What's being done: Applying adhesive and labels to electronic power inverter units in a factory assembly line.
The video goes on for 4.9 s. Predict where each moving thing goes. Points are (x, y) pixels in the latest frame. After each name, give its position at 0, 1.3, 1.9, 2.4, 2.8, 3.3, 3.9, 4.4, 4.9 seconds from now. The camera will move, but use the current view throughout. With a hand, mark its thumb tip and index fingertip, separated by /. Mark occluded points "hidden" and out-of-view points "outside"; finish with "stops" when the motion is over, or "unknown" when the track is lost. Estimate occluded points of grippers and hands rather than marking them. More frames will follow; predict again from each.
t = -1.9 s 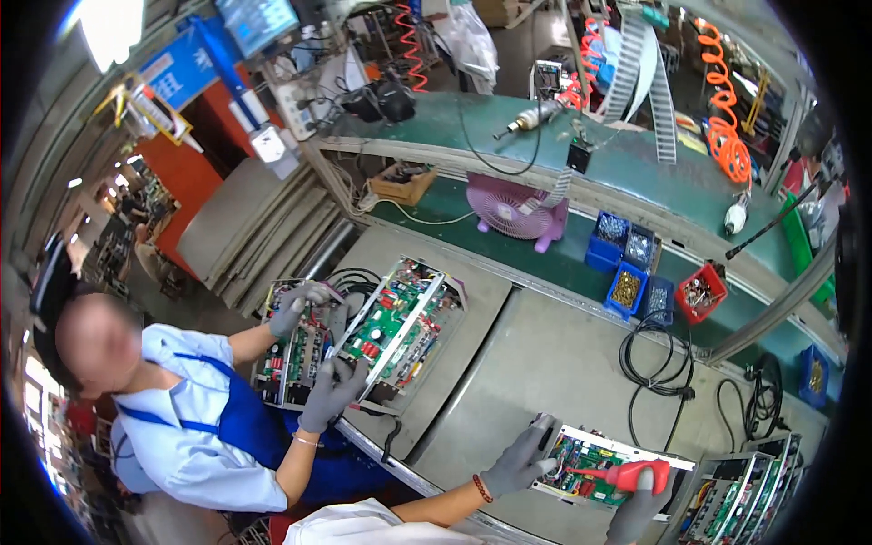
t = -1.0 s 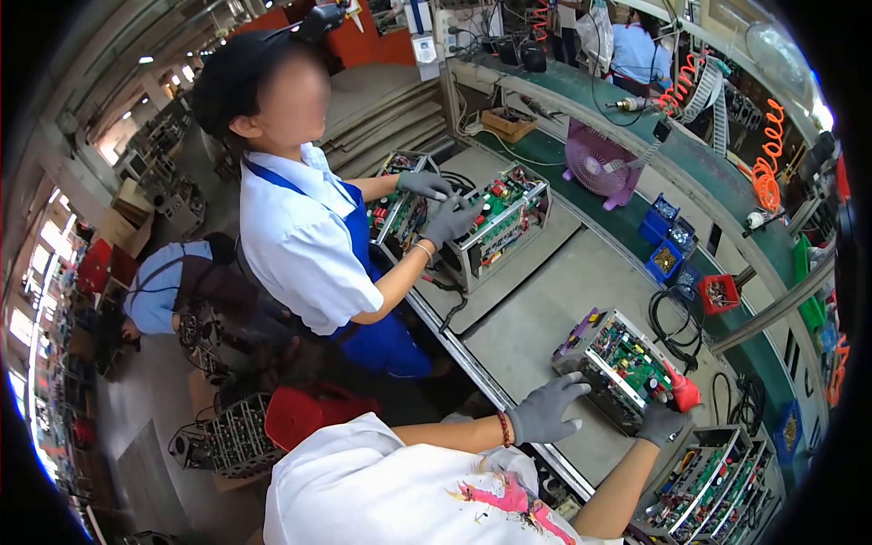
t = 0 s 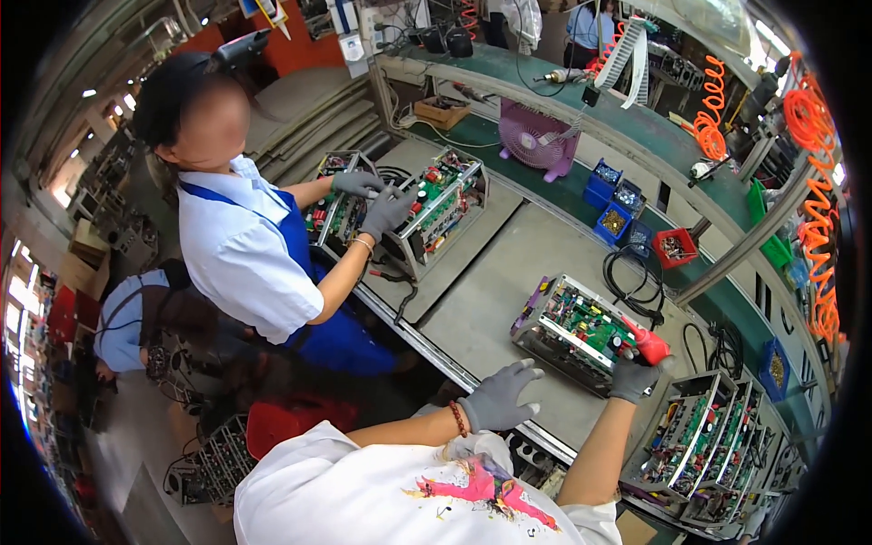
red squeeze bottle of adhesive: (650, 346) (654, 347) (646, 347) (645, 348) (644, 349) (646, 353) (652, 369) (660, 379) (661, 378)
left hand: (534, 409)/(539, 373) (565, 327)/(556, 297) (559, 329)/(553, 302) (557, 327)/(551, 301) (557, 330)/(550, 302) (557, 332)/(551, 303) (495, 339)/(485, 319) stops
right hand: (679, 361)/(654, 335) (677, 360)/(661, 338) (674, 363)/(654, 341) (673, 362)/(654, 341) (674, 362)/(654, 341) (675, 367)/(651, 344) (680, 373)/(659, 351) stops

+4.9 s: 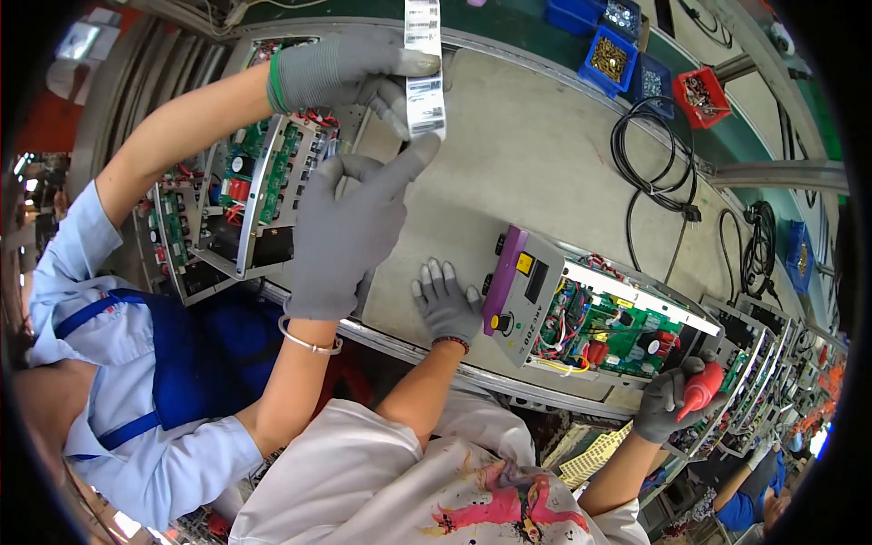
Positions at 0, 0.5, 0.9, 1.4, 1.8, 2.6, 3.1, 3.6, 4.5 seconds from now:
red squeeze bottle of adhesive: (702, 388) (697, 380) (698, 391) (676, 341) (676, 335) (680, 337) (684, 340) (694, 340) (699, 350)
open inverter unit with purple front trim: (593, 316) (593, 316) (593, 316) (593, 316) (610, 311) (614, 318) (622, 325) (608, 324) (625, 343)
left hand: (470, 289)/(442, 261) (468, 289)/(439, 262) (479, 291)/(447, 261) (459, 218)/(456, 202) (525, 245)/(523, 197) (521, 240)/(524, 198) (548, 256)/(549, 214) (556, 261)/(559, 216) (564, 267)/(569, 218)
right hand: (726, 394)/(708, 349) (722, 391)/(707, 350) (723, 402)/(710, 355) (704, 361)/(683, 322) (703, 352)/(681, 321) (704, 350)/(682, 320) (716, 363)/(699, 325) (721, 361)/(702, 318) (721, 378)/(713, 337)

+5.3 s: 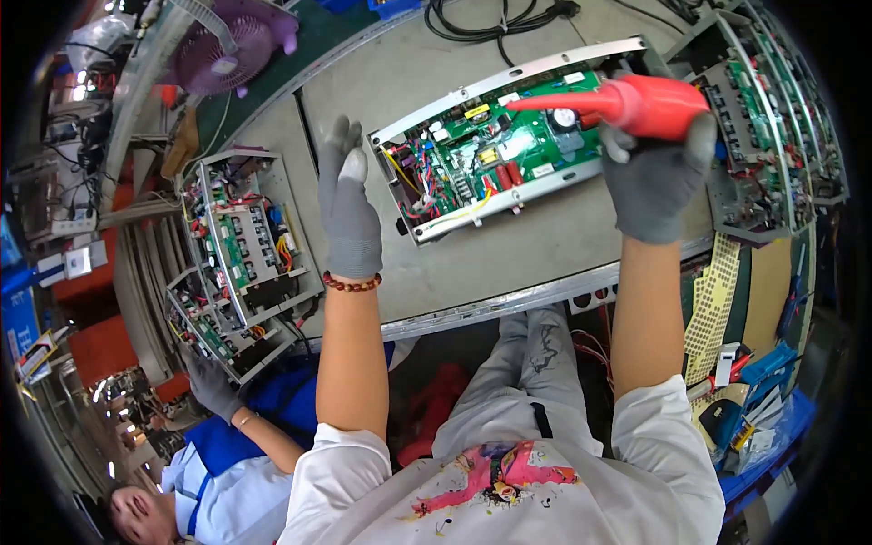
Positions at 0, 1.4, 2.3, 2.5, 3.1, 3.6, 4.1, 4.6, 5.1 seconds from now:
red squeeze bottle of adhesive: (643, 106) (657, 167) (686, 231) (552, 235) (367, 196) (378, 199) (596, 148) (677, 69) (610, 31)
open inverter unit with purple front trim: (511, 143) (499, 153) (489, 160) (522, 158) (512, 161) (522, 163) (510, 149) stops
left hand: (359, 149)/(341, 121) (432, 229)/(382, 164) (395, 154)/(387, 112) (410, 155)/(411, 130) (414, 158)/(410, 143) (419, 162)/(415, 140) (428, 257)/(415, 229) (441, 235)/(389, 209) (309, 343)/(291, 366)
right hand: (715, 121)/(653, 73) (725, 212)/(681, 102) (727, 344)/(739, 156) (535, 360)/(575, 133) (359, 272)/(312, 145) (375, 260)/(336, 147) (625, 256)/(605, 165) (719, 64)/(651, 38) (645, 14)/(602, 17)

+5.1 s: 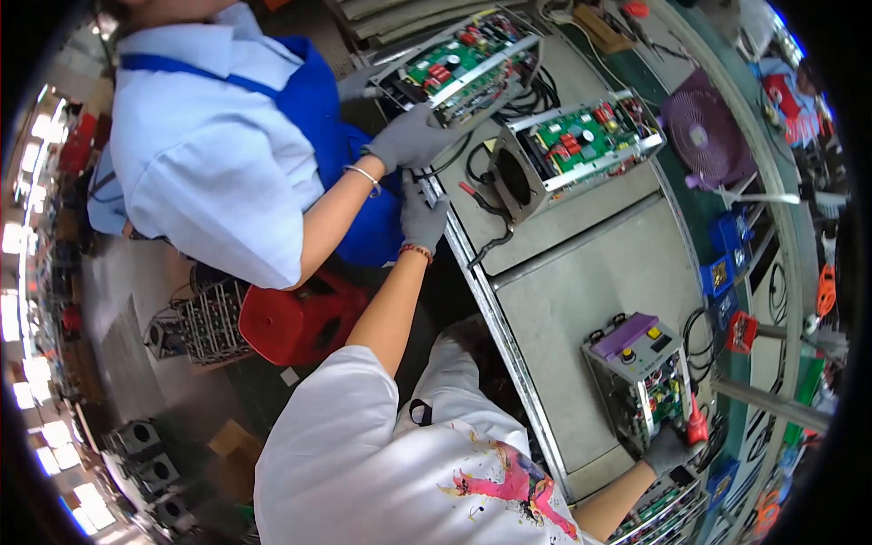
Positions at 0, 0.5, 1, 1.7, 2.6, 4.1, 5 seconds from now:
red squeeze bottle of adhesive: (696, 425) (701, 419) (698, 418) (690, 427) (683, 415) (676, 394) (669, 461)
open inverter unit with purple front trim: (640, 381) (640, 381) (640, 381) (640, 381) (643, 398) stops
left hand: (443, 197)/(405, 171) (469, 161)/(446, 144) (495, 138)/(477, 117) (581, 376)/(597, 355) (664, 357)/(662, 335) (654, 365)/(660, 347) (654, 369)/(679, 344)
right hand: (705, 441)/(701, 420) (712, 436)/(707, 414) (709, 436)/(706, 414) (693, 445)/(695, 425) (674, 409)/(692, 420) (655, 388)/(686, 393) (674, 471)/(684, 467)

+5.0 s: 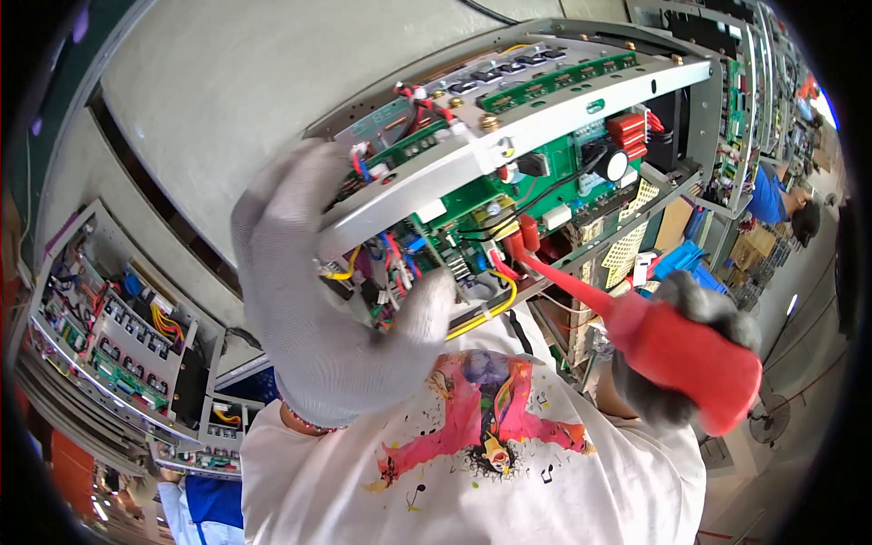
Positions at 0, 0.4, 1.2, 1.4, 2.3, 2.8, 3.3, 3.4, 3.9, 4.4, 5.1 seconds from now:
red squeeze bottle of adhesive: (681, 354) (650, 349) (648, 352) (645, 361) (724, 283) (785, 137) (494, 32) (472, 38) (559, 47) (622, 54) (654, 49)
open inverter unit with purple front trim: (518, 177) (508, 190) (491, 200) (495, 202) (503, 172) (481, 163) (466, 204) (461, 205) (476, 196) (488, 189) (492, 191)
left hand: (409, 276)/(327, 149) (375, 264)/(279, 171) (381, 260)/(261, 182) (378, 261)/(266, 177) (395, 291)/(274, 186) (388, 298)/(356, 257) (429, 343)/(423, 336) (424, 342)/(416, 332) (454, 321)/(451, 312) (470, 316)/(470, 306) (462, 323)/(459, 310)
right hand: (667, 446)/(736, 331) (603, 420)/(709, 301) (593, 446)/(682, 298) (537, 449)/(604, 289) (770, 343)/(750, 210) unknown

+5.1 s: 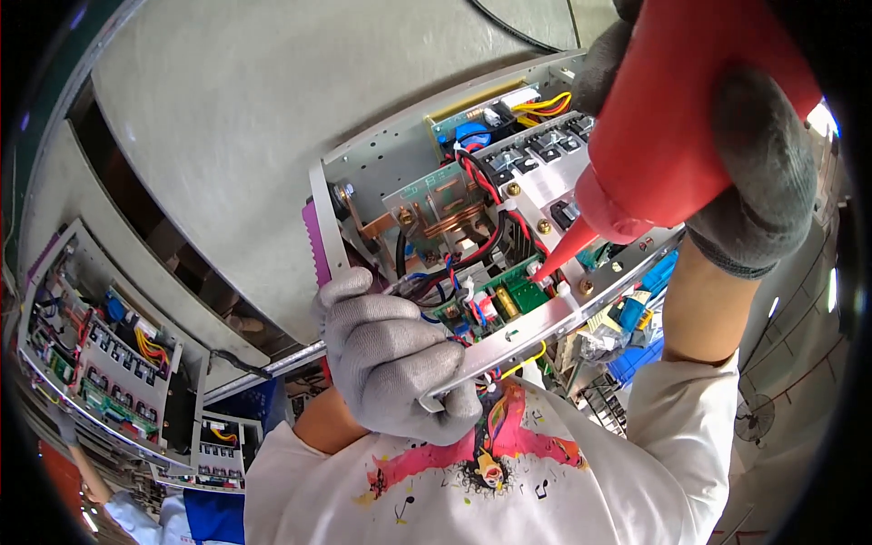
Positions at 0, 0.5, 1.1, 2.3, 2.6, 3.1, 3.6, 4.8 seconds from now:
red squeeze bottle of adhesive: (674, 116) (641, 110) (577, 81) (573, 38) (561, 51) (555, 60) (548, 64) (583, 67)
open inverter unit with purple front trim: (484, 225) (483, 236) (473, 249) (503, 254) (498, 256) (493, 259) (494, 263) (507, 258)
left hand: (456, 366)/(455, 359) (453, 364)/(452, 357) (458, 370)/(460, 367) (496, 424)/(488, 422) (487, 425)/(485, 423) (475, 421)/(480, 422) (483, 419)/(479, 421) (485, 424)/(463, 417)
right hand: (685, 75)/outside (696, 96)/(656, 13) (587, 85)/(541, 10) (565, 46)/(548, 8) (540, 83)/(533, 1) (521, 100)/outside (510, 105)/outside (575, 70)/(578, 3)

